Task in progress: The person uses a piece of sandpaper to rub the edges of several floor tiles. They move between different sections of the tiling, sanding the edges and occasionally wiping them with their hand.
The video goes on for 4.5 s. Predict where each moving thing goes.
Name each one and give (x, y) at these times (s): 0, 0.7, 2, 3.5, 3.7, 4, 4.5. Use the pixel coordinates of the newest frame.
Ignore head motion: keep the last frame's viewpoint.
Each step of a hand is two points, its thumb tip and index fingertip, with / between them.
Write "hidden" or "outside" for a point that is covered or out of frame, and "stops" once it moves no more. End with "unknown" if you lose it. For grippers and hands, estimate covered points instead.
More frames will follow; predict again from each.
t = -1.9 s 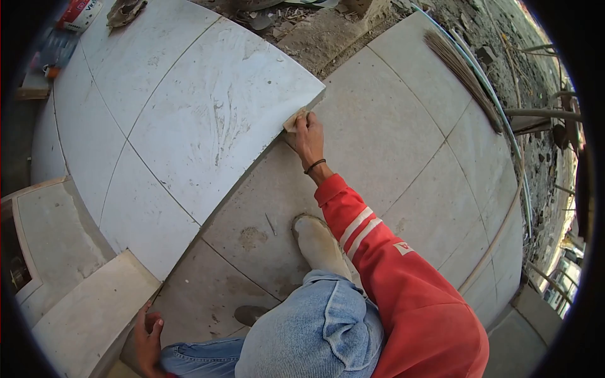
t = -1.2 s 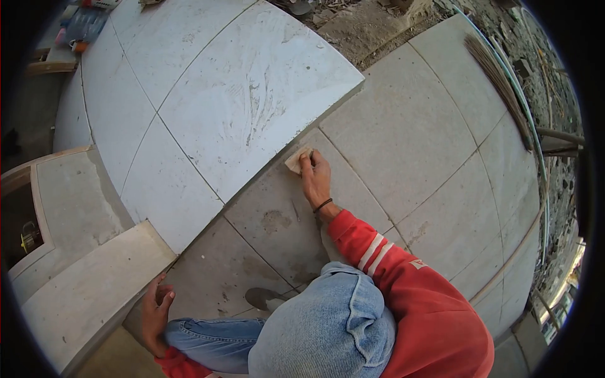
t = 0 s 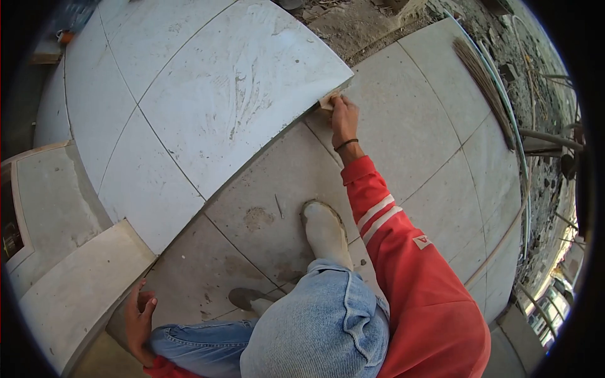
folded piece of beige sandpaper: (328, 101) (310, 113) (315, 123) hidden hidden hidden hidden
left hand: (153, 300)/(143, 281) (154, 294)/(144, 273) (154, 309)/(143, 288) outside unknown
right hand: (332, 99)/(326, 104) (316, 109)/(313, 118) (313, 123)/(307, 128) outside unknown

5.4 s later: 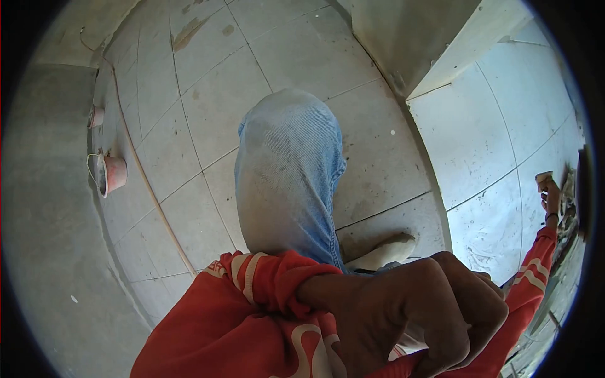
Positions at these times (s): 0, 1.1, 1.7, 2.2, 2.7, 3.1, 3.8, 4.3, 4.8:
folded piece of beige sandpaper: (544, 180) (542, 167) (543, 165) (542, 165) hidden (447, 198) (423, 159) (438, 247) (446, 256)
left hand: outside/(408, 377) outside/(390, 335) (307, 366)/(396, 339) (389, 356)/(378, 322) (375, 268)/(425, 242) (393, 220)/(424, 179) (396, 171)/(425, 140) (362, 156)/(376, 147) (370, 163)/(380, 154)
right hand: (548, 176)/(544, 178) (545, 165)/(541, 166) stops

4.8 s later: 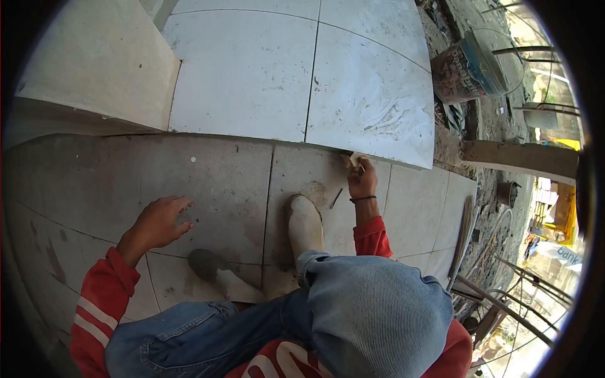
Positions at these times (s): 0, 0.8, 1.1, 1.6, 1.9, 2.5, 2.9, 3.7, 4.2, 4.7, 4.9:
folded piece of beige sandpaper: (356, 160) (382, 163) (283, 156) (235, 169) (249, 145) (296, 155) (381, 165) (388, 165) (390, 170) (346, 161) (346, 154)
left hand: (191, 225)/(190, 205) (195, 230)/(197, 212) (198, 222)/(197, 203) (197, 225)/(196, 207) (196, 231)/(196, 213) (193, 236)/(194, 218) (186, 229)/(185, 211) (197, 232)/(198, 214) (193, 222)/(194, 202) (191, 217)/(190, 198) (192, 224)/(192, 205)
right hand: (361, 158)/(358, 158) (382, 160)/(379, 162) (297, 154)/(294, 157) (247, 164)/(244, 164) (257, 146)/(255, 147) (304, 156)/(300, 156) (378, 163)/(375, 161) (391, 163)/(383, 162) (391, 168)/(383, 167) (351, 159)/(345, 162) (351, 153)/(344, 155)

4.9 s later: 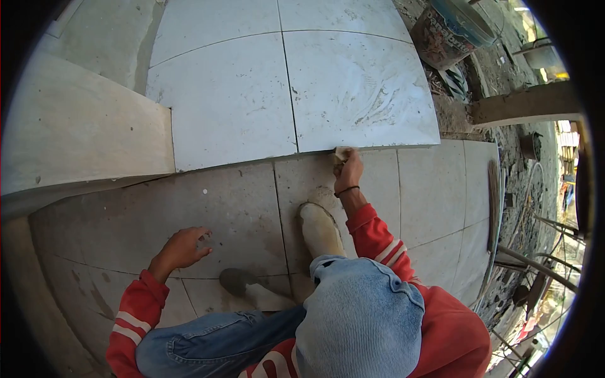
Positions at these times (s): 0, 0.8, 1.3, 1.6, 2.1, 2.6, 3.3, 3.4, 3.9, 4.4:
folded piece of beige sandpaper: (342, 153) (215, 210) (204, 199) (174, 190) (189, 177) (202, 175) (230, 172) (236, 171) (203, 175) (183, 178)
left hand: (209, 249)/(207, 233) (211, 219)/(211, 207) (171, 268)/(174, 257) (116, 340)/(119, 329) (132, 333)/(116, 315) (136, 343)/(121, 323) (138, 353)/(119, 330) (136, 352)/(118, 328) (136, 350)/(115, 328) (136, 349)/(114, 325)
right hand: (347, 151)/(340, 155) (216, 214)/(214, 217) (207, 197)/(208, 199) (179, 192)/(179, 193) (194, 178)/(190, 180) (207, 175)/(202, 176) (237, 170)/(230, 172) (244, 170)/(237, 172) (212, 173)/(206, 175) (192, 176)/(188, 178)

